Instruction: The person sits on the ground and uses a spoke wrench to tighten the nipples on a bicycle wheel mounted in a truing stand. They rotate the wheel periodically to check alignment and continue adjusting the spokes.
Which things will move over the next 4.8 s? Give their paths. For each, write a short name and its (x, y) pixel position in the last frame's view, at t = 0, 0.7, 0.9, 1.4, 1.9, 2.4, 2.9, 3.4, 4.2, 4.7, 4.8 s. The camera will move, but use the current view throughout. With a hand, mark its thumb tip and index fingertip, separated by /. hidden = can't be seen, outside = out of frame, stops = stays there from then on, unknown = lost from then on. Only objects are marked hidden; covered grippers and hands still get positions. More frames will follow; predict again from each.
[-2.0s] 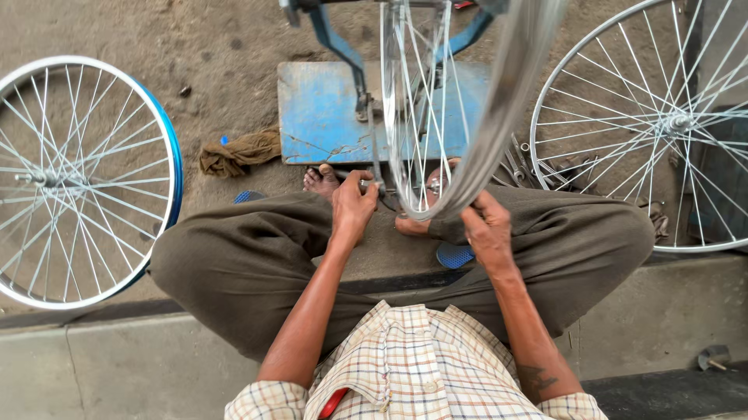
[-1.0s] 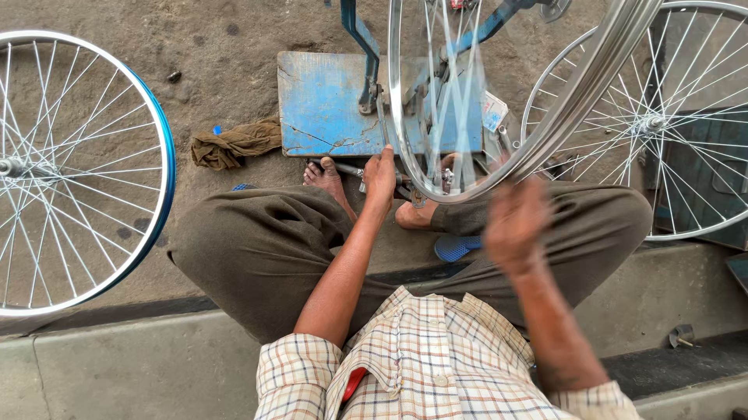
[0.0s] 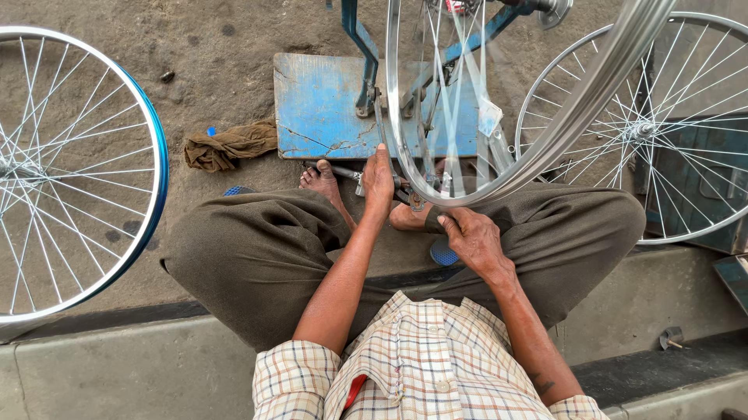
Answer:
silver spoked bicycle wheel: (500, 91) (506, 87) (506, 85) (507, 81) (499, 77) (509, 77) (502, 83) (503, 86) (498, 85) (509, 80) (511, 81)
left hand: (380, 144)/(388, 159) (384, 147)/(377, 146) (384, 151)/(378, 147) (393, 158)/(379, 149) (398, 161)/(377, 152) (402, 163)/(383, 152) (402, 164)/(382, 150) (402, 164)/(380, 149) (401, 165)/(379, 148) stops
right hand: (443, 219)/(445, 210) (443, 212)/(450, 213) (445, 211)/(452, 215) (451, 205)/(461, 215) (553, 148)/(531, 137) (443, 214)/(439, 216) (445, 206)/(450, 207) (456, 196)/(455, 185) (473, 185)/(467, 171) (565, 156)/(545, 129) (556, 148)/(539, 142)

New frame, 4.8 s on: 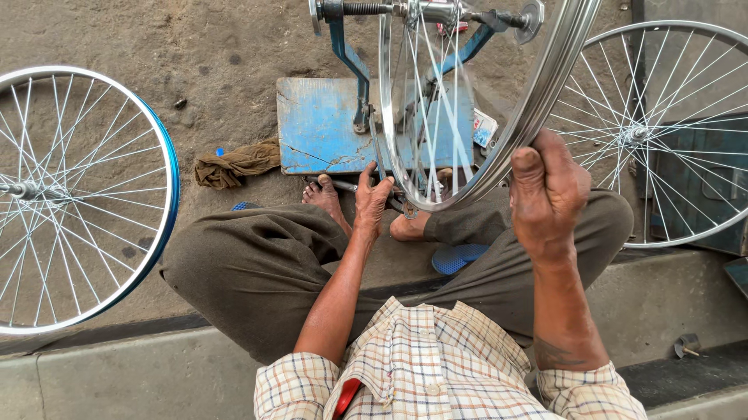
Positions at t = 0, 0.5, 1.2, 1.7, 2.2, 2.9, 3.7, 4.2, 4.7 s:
silver spoked bicycle wheel: (477, 93) (475, 93) (481, 99) (479, 97) (477, 97) (470, 104) (479, 101) (472, 111) (469, 112)
left hand: (392, 182)/(373, 164) (391, 182)/(372, 164) (393, 182)/(375, 164) (392, 182)/(374, 164) (392, 182)/(374, 165) (391, 182)/(376, 164) (382, 168)/(373, 168) (373, 168)/(370, 167) (376, 170)/(374, 172)
right hand: (523, 152)/(510, 148) (505, 172)/(494, 158) (428, 226)/(430, 218) (440, 211)/(441, 206) (446, 211)/(442, 190) (433, 215)/(431, 199) (533, 165)/(525, 153) (427, 245)/(423, 235) (435, 225)/(436, 229)

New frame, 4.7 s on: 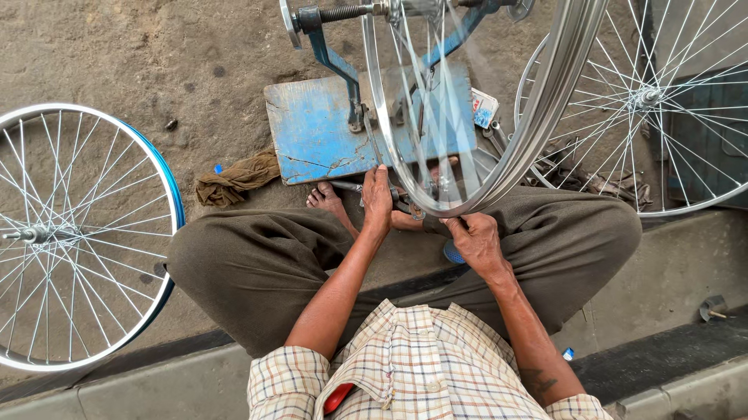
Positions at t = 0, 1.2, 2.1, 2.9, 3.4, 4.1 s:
left hand: (381, 165)/(380, 167) (382, 171)/(367, 167) (384, 178)/(366, 170) stops
right hand: (446, 217)/(447, 220) (446, 213)/(450, 221) (504, 187)/(497, 155) (444, 216)/(455, 225) (439, 214)/(439, 194) (429, 204)/(422, 191)

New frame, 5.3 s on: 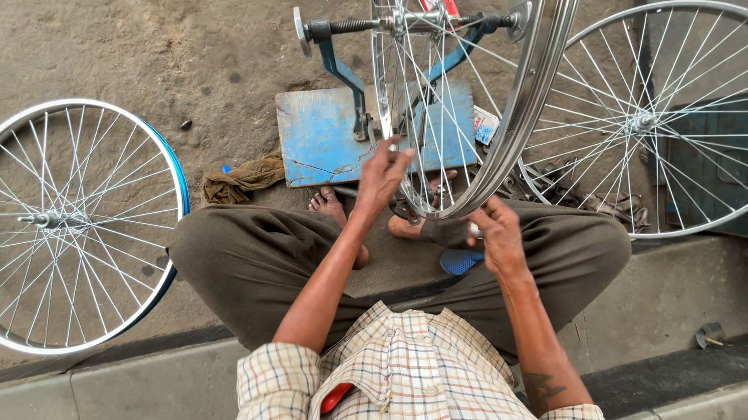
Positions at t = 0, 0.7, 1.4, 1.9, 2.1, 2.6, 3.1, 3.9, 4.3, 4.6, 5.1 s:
small metal spoke wrench: (475, 230) (430, 165) (427, 176) (420, 181) (424, 181) (422, 180) (423, 184) (435, 183) (427, 182) (422, 182) (414, 182)
left hand: (409, 152)/(397, 135) (425, 142)/(412, 122) (424, 148)/(410, 124) (419, 171)/(410, 172) (421, 183)/(423, 172) (426, 184)/(414, 178) (420, 159)/(409, 165) (435, 157)/(417, 140) (436, 159)/(419, 144) (434, 156)/(423, 148) (410, 147)/(419, 151)
right hand: (470, 206)/(466, 205) (435, 171)/(433, 155) (428, 186)/(427, 169) (426, 190)/(427, 177) (430, 192)/(431, 181) (428, 192)/(424, 174) (426, 194)/(427, 176) (454, 179)/(456, 166) (432, 183)/(428, 173) (423, 171)/(424, 156) (417, 190)/(415, 176)

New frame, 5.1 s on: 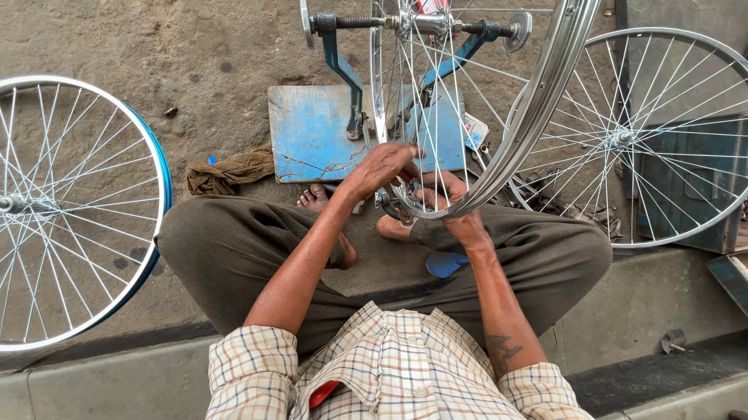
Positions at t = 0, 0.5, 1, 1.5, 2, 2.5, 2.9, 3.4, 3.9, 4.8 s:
small metal spoke wrench: (415, 187) (418, 181) (418, 180) (427, 193) (463, 195) (487, 207) (477, 217) (457, 236) (450, 236) (444, 238)
left hand: (414, 152)/(420, 157) (421, 184)/(418, 173) (407, 148)/(403, 143) (410, 145)/(405, 140) (425, 161)/(410, 144) (438, 138)/(447, 131) (487, 90)/(503, 55) (387, 142)/(398, 144) (364, 139)/(370, 140) (357, 148)/(359, 148)
right hand: (419, 194)/(416, 181) (415, 197)/(414, 174) (426, 188)/(419, 171) (429, 196)/(427, 189) (481, 194)/(471, 184) (502, 183)/(496, 174) (481, 191)/(474, 186) (456, 220)/(452, 216) (440, 215)/(437, 210) (438, 219)/(433, 210)

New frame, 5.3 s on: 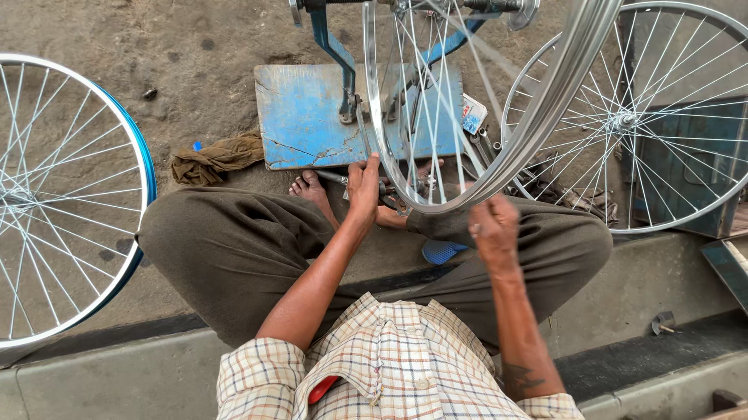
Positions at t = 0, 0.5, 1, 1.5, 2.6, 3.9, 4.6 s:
silver spoked bicycle wheel: (473, 93) (472, 92) (483, 94) (483, 93) (488, 89) stops
right hand: (474, 195)/(463, 200) (535, 149)/(529, 114) (418, 241)/(418, 229) (417, 237)/(417, 227) (429, 229)/(433, 222) (431, 220)/(440, 227) (431, 223)/(439, 229)

